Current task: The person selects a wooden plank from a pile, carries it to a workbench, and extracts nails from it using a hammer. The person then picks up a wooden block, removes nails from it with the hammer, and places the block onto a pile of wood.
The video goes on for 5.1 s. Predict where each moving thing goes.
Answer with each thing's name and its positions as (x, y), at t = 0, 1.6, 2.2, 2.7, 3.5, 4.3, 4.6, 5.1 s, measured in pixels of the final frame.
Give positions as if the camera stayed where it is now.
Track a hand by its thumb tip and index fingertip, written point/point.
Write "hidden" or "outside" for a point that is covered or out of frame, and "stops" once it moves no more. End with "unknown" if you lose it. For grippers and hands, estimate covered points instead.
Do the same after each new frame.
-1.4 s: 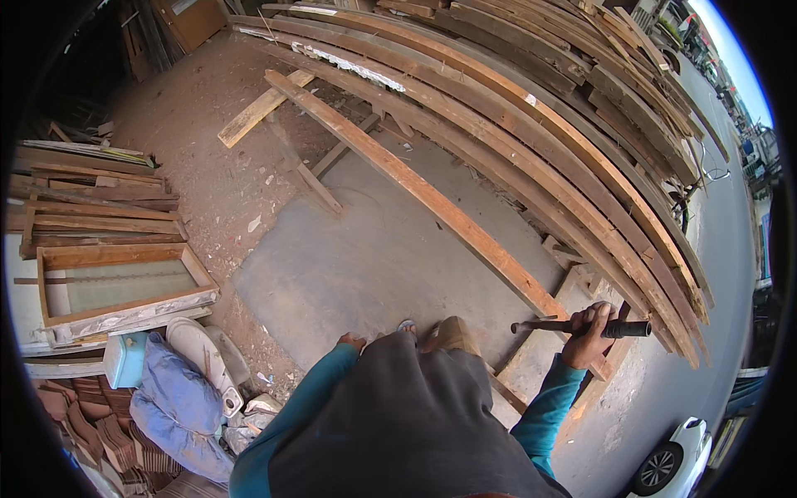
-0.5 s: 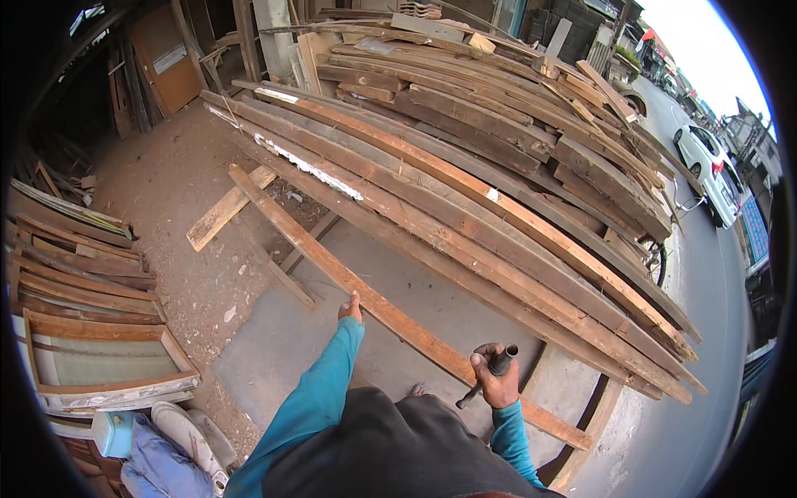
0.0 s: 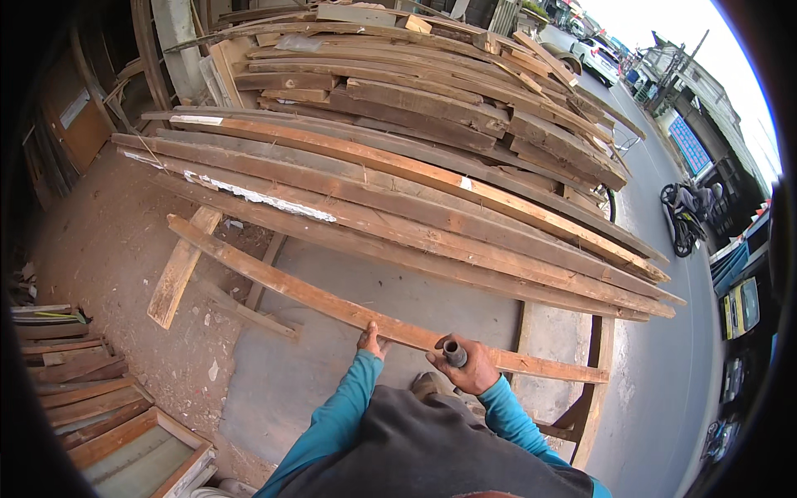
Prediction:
metal claw hammer: (453, 355) (474, 212) (474, 212) hidden hidden hidden hidden hidden
long narrow wooden plank: (361, 317) (556, 277) stops
left hand: (373, 322)/(374, 321) (328, 410)/(329, 410) (332, 466)/(332, 466) (302, 491)/(307, 491) (251, 475)/(259, 477) outside outside unknown
right hand: (430, 360)/(440, 349) (481, 224)/(478, 204) (299, 381)/(285, 329) (214, 457)/(194, 421) (131, 408)/(130, 394) (175, 458)/(177, 448) (174, 479)/(174, 469) (182, 490)/(182, 482)

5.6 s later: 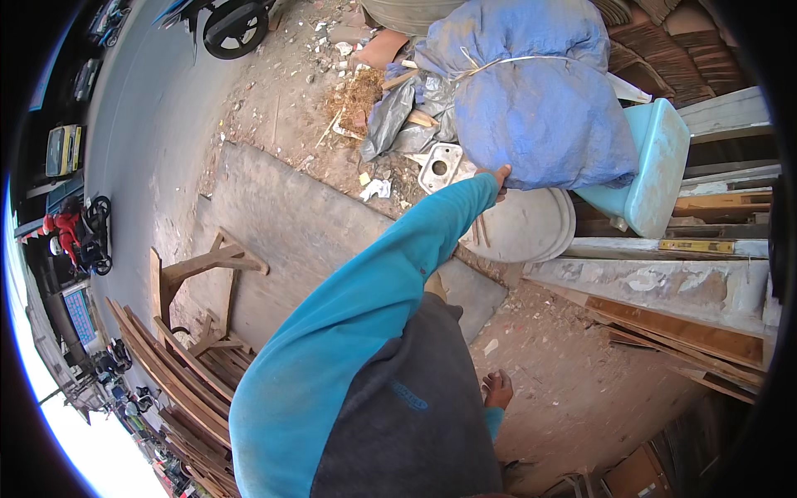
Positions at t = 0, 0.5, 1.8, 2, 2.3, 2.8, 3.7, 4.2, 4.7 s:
tied blue tarp bundle: (533, 97) (499, 55) stops
left hand: (500, 158)/(492, 171) (346, 305)/(337, 300) (200, 264)/(206, 264) (205, 259)/(211, 264) (179, 201)/(186, 205) (172, 152)/(178, 157) (173, 96)/(177, 105) (184, 81)/(188, 89) (187, 81)/(192, 88)
right hand: (500, 369)/(502, 365) (461, 377)/(470, 368) (312, 211)/(321, 213) (289, 176)/(298, 180) (255, 122)/(265, 122) (245, 58)/(250, 60) (228, 15)/(233, 14) (246, 19)/(253, 17) (246, 5)/(253, 3)

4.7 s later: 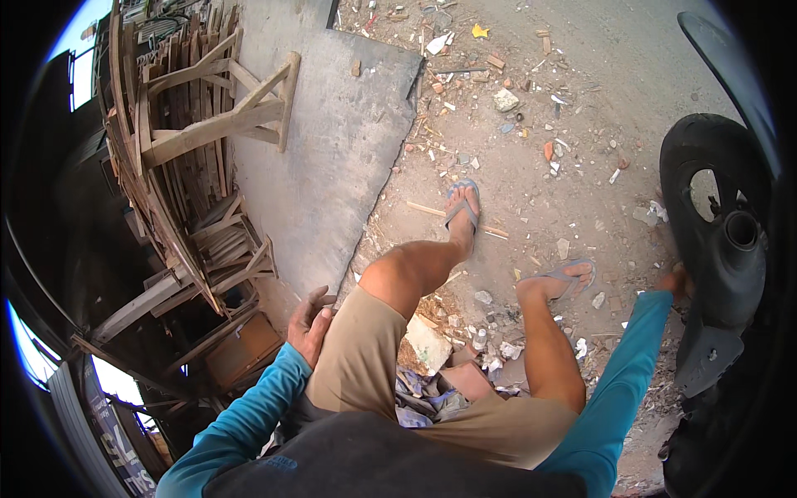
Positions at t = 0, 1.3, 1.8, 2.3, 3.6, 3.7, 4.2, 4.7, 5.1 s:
metal claw hammer: hidden hidden (145, 201) (145, 201) (145, 201) (145, 201) (139, 206) (131, 249) (155, 269)
small wooden block: hidden (206, 407) (218, 315) hidden (199, 275) (194, 272) (189, 276) stops
left hand: (326, 310)/(322, 288) (208, 411)/(205, 382) (213, 328)/(232, 328) (212, 330)/(237, 343) (192, 271)/(202, 278) (187, 267)/(197, 275) (183, 273)/(191, 278) stops
right hand: (692, 305)/(682, 309) (192, 437)/(174, 410) (130, 308)/(131, 298) (107, 230)/(108, 222) (134, 234)/(132, 234) (134, 228)/(130, 230) (137, 227)/(136, 227) (129, 270)/(129, 269) (148, 288)/(148, 286)

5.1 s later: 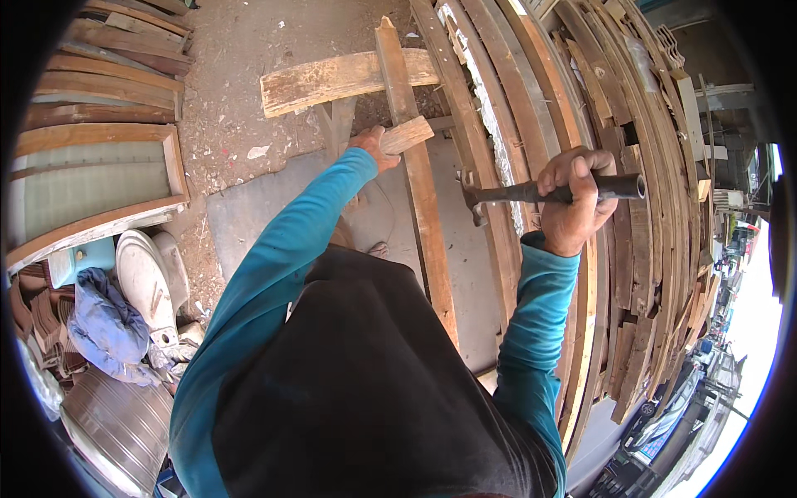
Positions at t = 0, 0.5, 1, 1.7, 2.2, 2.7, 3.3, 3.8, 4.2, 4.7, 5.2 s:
metal claw hammer: (542, 192) (416, 68) (394, 77) (418, 64) (436, 62) (436, 72) (443, 45) (456, 49) (462, 155) (507, 235) (512, 346)
small wooden block: (405, 137) (396, 131) (389, 125) (409, 133) (408, 135) (413, 142) (407, 147) (398, 155) (411, 121) (416, 133) (433, 131)
left hand: (395, 161)/(378, 132) (387, 151)/(378, 131) (381, 142)/(373, 126) (400, 153)/(387, 133) (404, 153)/(387, 133) (409, 161)/(394, 138) (409, 161)/(394, 136) (411, 173)/(399, 141) (415, 152)/(401, 125) (414, 156)/(403, 130) (429, 154)/(420, 127)
right hand: (581, 160)/(579, 169) (375, 6)/(381, 16) (329, 17)/(349, 18) outside/(400, 8) (407, 1)/(411, 13) (425, 7)/(427, 22) (450, 6)/(451, 22) (478, 24)/(479, 39) (481, 154)/(503, 173) (545, 236)/(550, 249) (564, 351)/(557, 357)

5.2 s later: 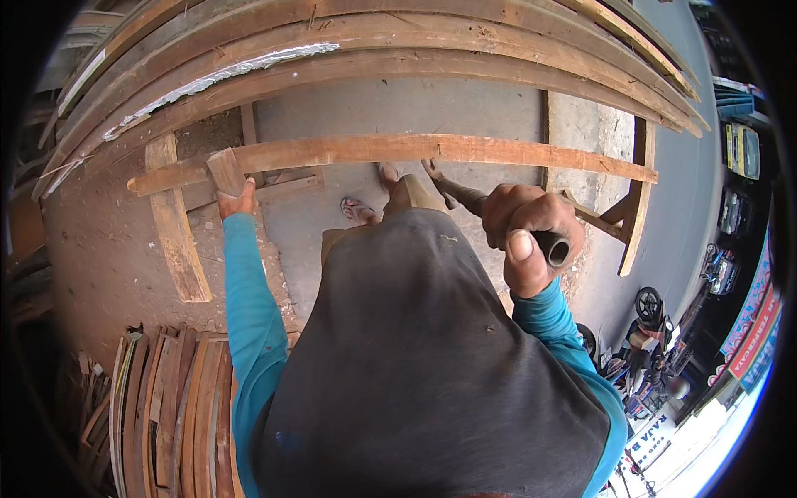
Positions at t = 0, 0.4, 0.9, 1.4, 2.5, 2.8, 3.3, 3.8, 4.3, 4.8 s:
metal claw hammer: (483, 205) (566, 163) (607, 200) (551, 218) (600, 179) (530, 199) (551, 254) (542, 243) (545, 222) (535, 222)
small wooden block: (227, 173) (313, 146) (358, 150) (341, 162) (399, 188) (406, 191) (423, 203) (415, 203) (409, 227) (388, 240)
left hand: (249, 180)/(225, 183) (332, 163)/(294, 152) (353, 178)/(343, 134) (332, 189)/(324, 155) (412, 203)/(378, 198) (424, 208)/(392, 204) (455, 209)/(414, 217) (446, 207)/(410, 215) (415, 230)/(397, 224) (381, 261)/(377, 246)
right hand: (500, 229)/(510, 232) (576, 142)/(571, 156) (607, 189)/(604, 186) (543, 201)/(545, 203) (633, 160)/(615, 165) (588, 184)/(572, 191) (607, 248)/(585, 236) (593, 234)/(575, 228) (597, 191)/(580, 193) (593, 187)/(573, 189)

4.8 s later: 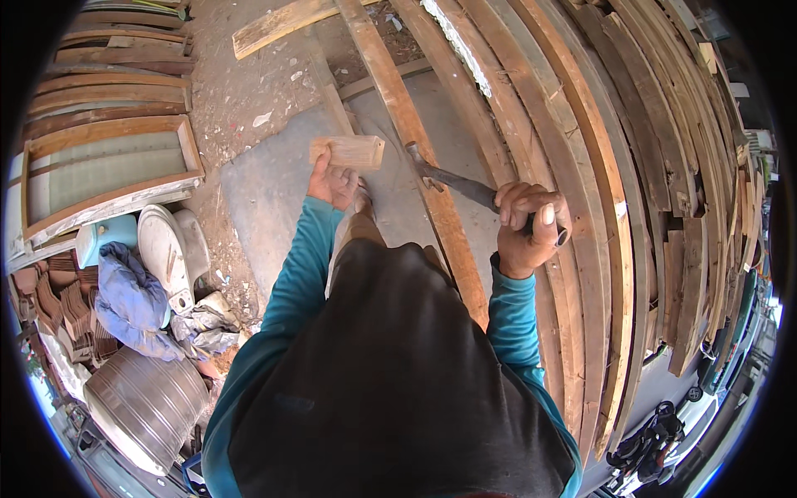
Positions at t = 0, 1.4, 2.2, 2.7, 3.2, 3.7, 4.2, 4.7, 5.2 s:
metal claw hammer: (478, 193) (471, 221) (484, 224) (436, 223) (427, 168) (420, 186) (425, 184) (411, 196) (427, 241)
small wooden block: (346, 152) (424, 155) (442, 158) (449, 161) (450, 148) (431, 157) (428, 155) (425, 142) (430, 161)
left hand: (324, 150)/(336, 146) (399, 182)/(393, 144) (424, 191)/(416, 164) (425, 195)/(419, 164) (427, 182)/(421, 156) (406, 183)/(400, 158) (405, 183)/(396, 155) (413, 192)/(406, 169) (413, 196)/(407, 172)
right hand: (551, 211)/(528, 212) (460, 296)/(456, 284) (593, 303)/(551, 272) (501, 269)/(483, 261) (502, 216)/(486, 203) (501, 235)/(474, 236) (506, 218)/(481, 234) (487, 198)/(476, 229) (479, 288)/(465, 287)

